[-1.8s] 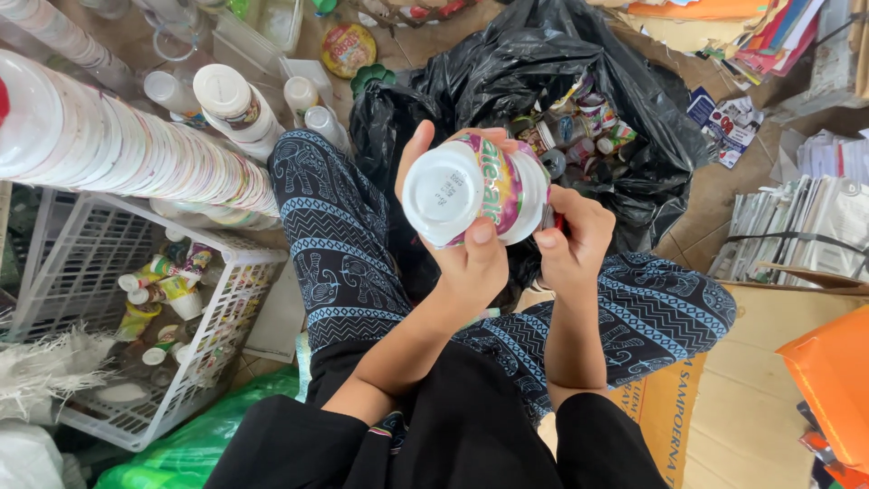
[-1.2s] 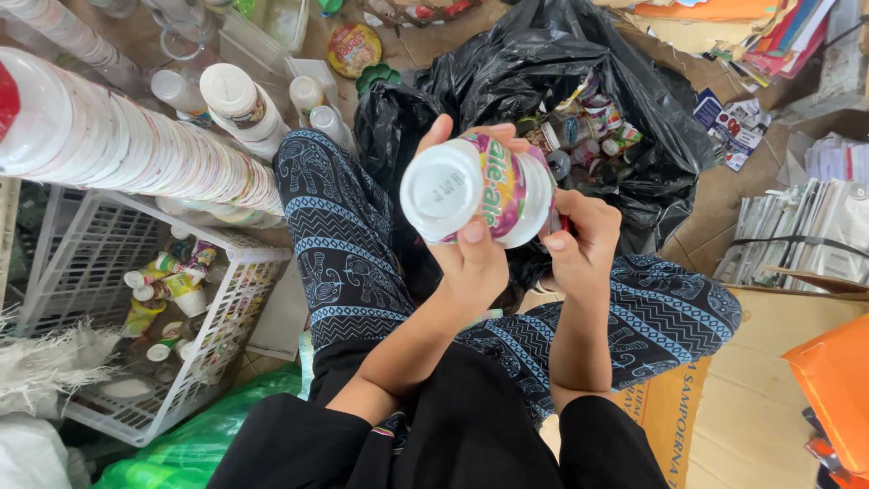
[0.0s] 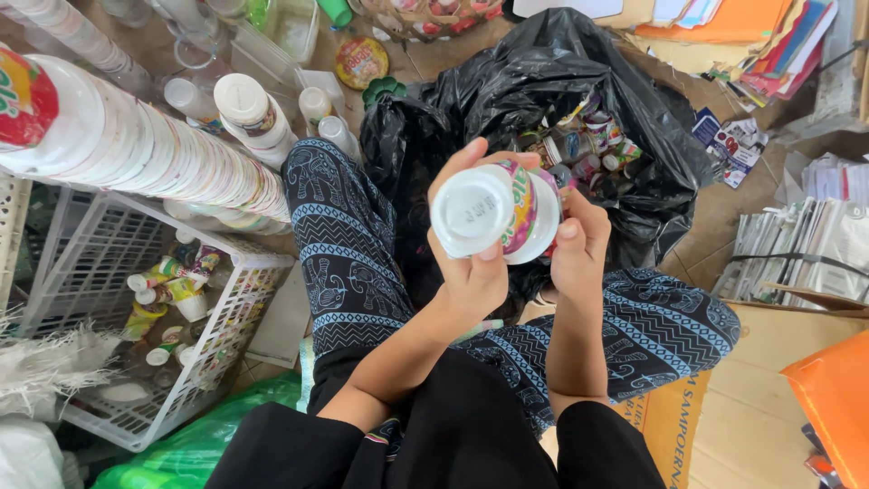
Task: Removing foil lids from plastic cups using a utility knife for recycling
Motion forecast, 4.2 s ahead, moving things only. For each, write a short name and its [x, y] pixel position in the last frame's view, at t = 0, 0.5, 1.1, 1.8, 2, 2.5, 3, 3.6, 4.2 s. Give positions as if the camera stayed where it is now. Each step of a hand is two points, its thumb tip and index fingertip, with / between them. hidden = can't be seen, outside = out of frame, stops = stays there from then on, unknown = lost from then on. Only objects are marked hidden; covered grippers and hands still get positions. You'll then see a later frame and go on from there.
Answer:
white plastic cup with purple Ale-ale label: [498, 212] [465, 224] [469, 217] [491, 216] [491, 212] [488, 219] [502, 226] [489, 225] [478, 226]
red utility knife: [553, 244] [541, 239] [546, 229] [563, 221] [574, 222] [571, 247] [575, 232] [570, 237] [560, 232]
left hand: [485, 248]/[474, 139] [474, 280]/[424, 157] [474, 231]/[435, 163] [554, 217]/[475, 178] [534, 200]/[478, 172] [543, 202]/[475, 184] [547, 199]/[491, 190] [534, 197]/[465, 190] [526, 199]/[461, 190]
right hand: [569, 226]/[540, 220] [557, 201]/[523, 221] [547, 248]/[526, 226] [560, 235]/[540, 221] [562, 238]/[551, 226] [558, 269]/[549, 242] [576, 243]/[552, 228] [568, 245]/[546, 232] [560, 240]/[538, 238]

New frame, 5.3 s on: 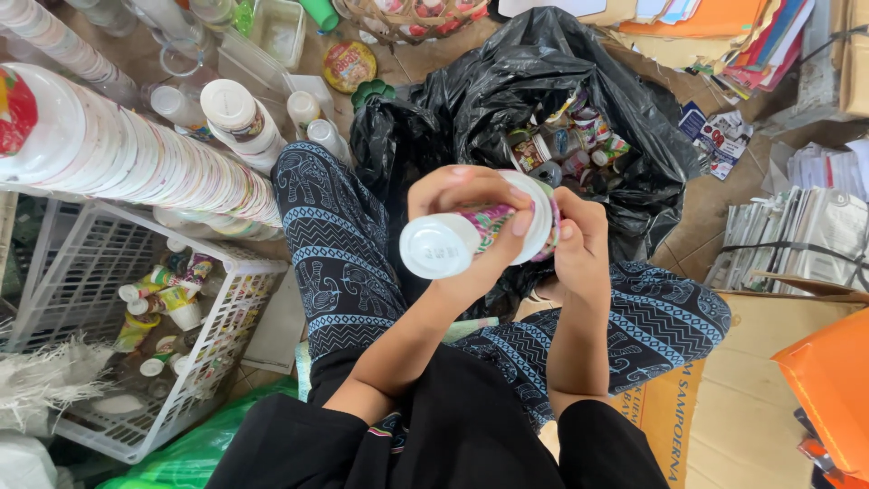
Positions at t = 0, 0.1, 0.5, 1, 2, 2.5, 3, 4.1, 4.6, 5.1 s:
white plastic cup with purple Ale-ale label: [478, 230] [488, 234] [490, 238] [487, 248] [494, 244] [484, 240] [481, 237] [459, 226] [475, 259] [471, 265]
red utility knife: hidden hidden [565, 228] [563, 244] [567, 247] [561, 237] [563, 242] hidden [559, 251] [554, 256]
left hand: [531, 215]/[465, 173] [543, 225]/[479, 175] [546, 239]/[493, 173] [553, 250]/[510, 201] [555, 255]/[510, 186] [547, 249]/[501, 178] [538, 245]/[491, 174] [522, 225]/[447, 177] [545, 241]/[456, 232] [542, 241]/[447, 232]
right hand: [562, 223]/[541, 234] [568, 220]/[545, 232] [573, 227]/[549, 237] [575, 235]/[550, 245] [579, 234]/[551, 244] [569, 229]/[543, 241] [577, 231]/[563, 199] [503, 183]/[504, 152] [575, 262]/[536, 242] [564, 264]/[533, 247]

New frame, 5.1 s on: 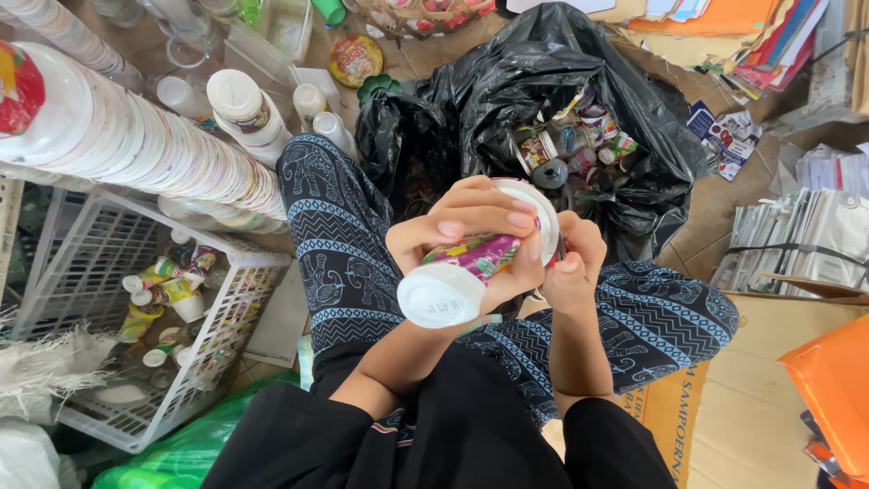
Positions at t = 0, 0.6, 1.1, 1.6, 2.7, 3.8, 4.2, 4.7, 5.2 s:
white plastic cup with purple Ale-ale label: [478, 258] [471, 249] [464, 247] [474, 251] [489, 241] [492, 243] [486, 244] [508, 252] [500, 245]
red utility knife: [558, 253] [554, 246] [548, 246] [560, 250] [566, 255] [572, 257] [570, 259] [584, 235] [574, 253]
left hand: [550, 235]/[456, 224] [533, 212]/[436, 223] [527, 209]/[429, 219] [551, 224]/[453, 222] [556, 218]/[501, 194] [563, 224]/[515, 207] [560, 228]/[523, 211] [576, 236]/[505, 214] [570, 227]/[520, 207]
right hand: [569, 261]/[537, 244] [554, 260]/[526, 234] [549, 257]/[524, 236] [567, 259]/[536, 241] [587, 257]/[554, 242] [590, 254]/[552, 248] [590, 260]/[553, 250] [605, 241]/[548, 239] [601, 246]/[548, 242]

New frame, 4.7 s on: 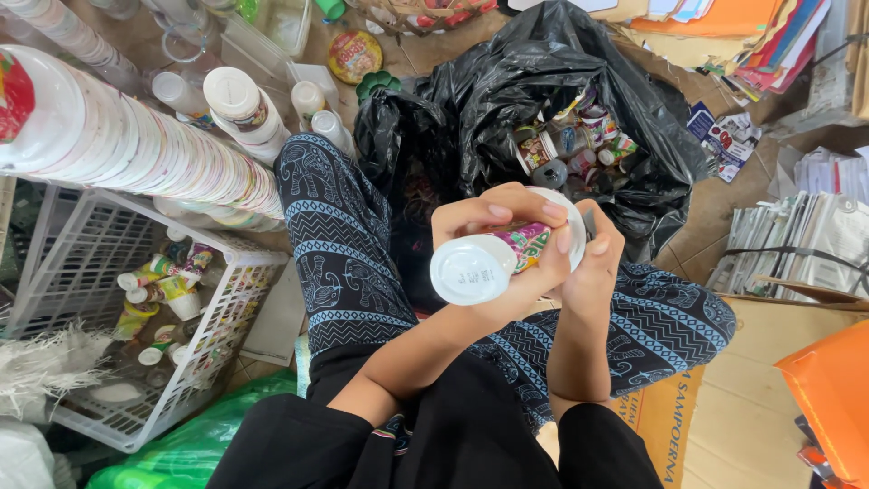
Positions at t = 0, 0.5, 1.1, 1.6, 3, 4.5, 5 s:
white plastic cup with purple Ale-ale label: [509, 250] [501, 243] [482, 234] [497, 251] [481, 223] [484, 190] [464, 222]
red utility knife: [585, 234] [575, 251] [552, 257] [573, 225] [564, 233] [546, 226] [557, 190]
left hand: [578, 234]/[507, 211] [573, 225]/[522, 205] [554, 213]/[513, 197] [575, 246]/[509, 217] [542, 215]/[485, 194] [524, 189]/[482, 162] [524, 216]/[472, 197]
right hand: [607, 240]/[549, 237] [602, 245]/[548, 240] [584, 238]/[540, 241] [590, 228]/[541, 234] [580, 233]/[537, 230] [572, 199]/[534, 210] [601, 156]/[551, 180]

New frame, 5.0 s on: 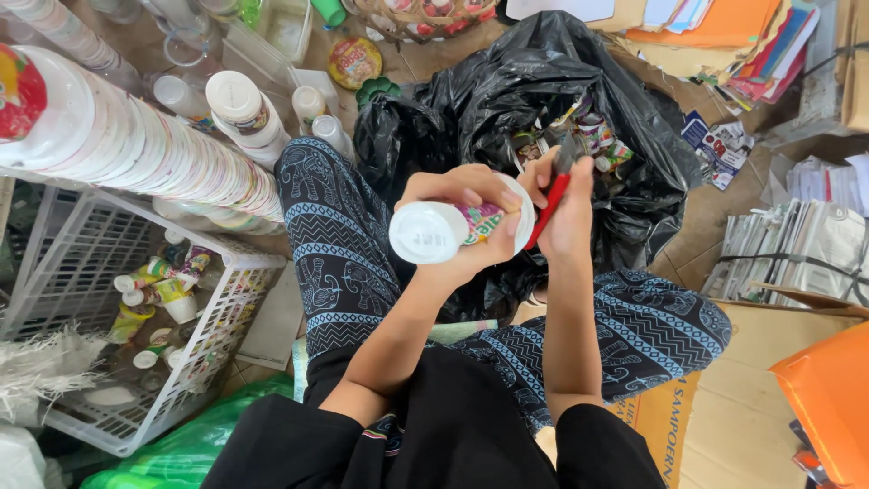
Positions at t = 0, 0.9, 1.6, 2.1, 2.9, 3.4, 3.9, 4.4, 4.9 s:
white plastic cup with purple Ale-ale label: [462, 224] [455, 213] [462, 191] [468, 176] [450, 191] [446, 167] [460, 167] [450, 184] [454, 187]
red utility knife: [554, 194] [549, 216] [571, 222] [557, 226] [534, 235] [521, 235] [527, 232] [525, 240] [548, 242]
left hand: [521, 218]/[469, 200] [501, 218]/[462, 175] [499, 199]/[465, 145] [533, 231]/[432, 121] [508, 200]/[424, 125] [461, 166]/[461, 130] [464, 161]/[486, 148] [459, 186]/[462, 139] [477, 198]/[468, 143]
right hand: [597, 161]/[548, 184] [507, 232]/[513, 227] [544, 215]/[536, 209] [508, 221]/[527, 209] [520, 244]/[514, 209] [502, 246]/[508, 212] [505, 241]/[510, 207] [503, 247]/[510, 214] [533, 252]/[525, 217]

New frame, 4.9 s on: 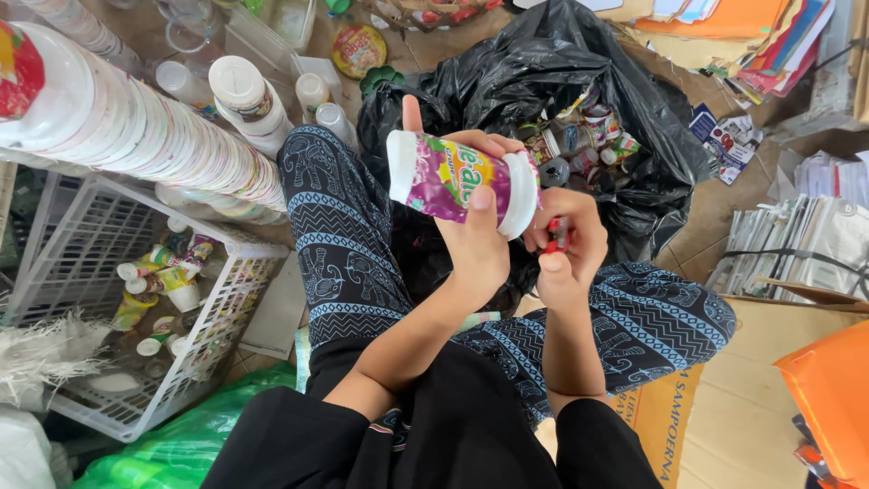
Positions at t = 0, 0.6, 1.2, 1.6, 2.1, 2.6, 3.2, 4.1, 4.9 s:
white plastic cup with purple Ale-ale label: [462, 182] [451, 176] [457, 207] [440, 169] [465, 187] [491, 212] [511, 230] [501, 212] [504, 166]
red utility knife: [555, 238] [570, 226] [578, 220] [545, 207] [542, 218] [570, 232] [581, 237] [568, 229] [546, 226]
left hand: [485, 193]/[476, 137] [494, 184]/[414, 110] [509, 216]/[375, 134] [492, 176]/[419, 110] [502, 199]/[452, 124] [538, 223]/[429, 115] [554, 252]/[469, 108] [548, 245]/[474, 111] [493, 228]/[492, 122]
right hand: [540, 248]/[532, 213] [521, 205]/[523, 200] [549, 184]/[544, 185] [516, 188]/[509, 179] [543, 229]/[514, 193] [576, 249]/[539, 217] [584, 244]/[554, 202] [567, 241]/[546, 210] [528, 230]/[533, 204]

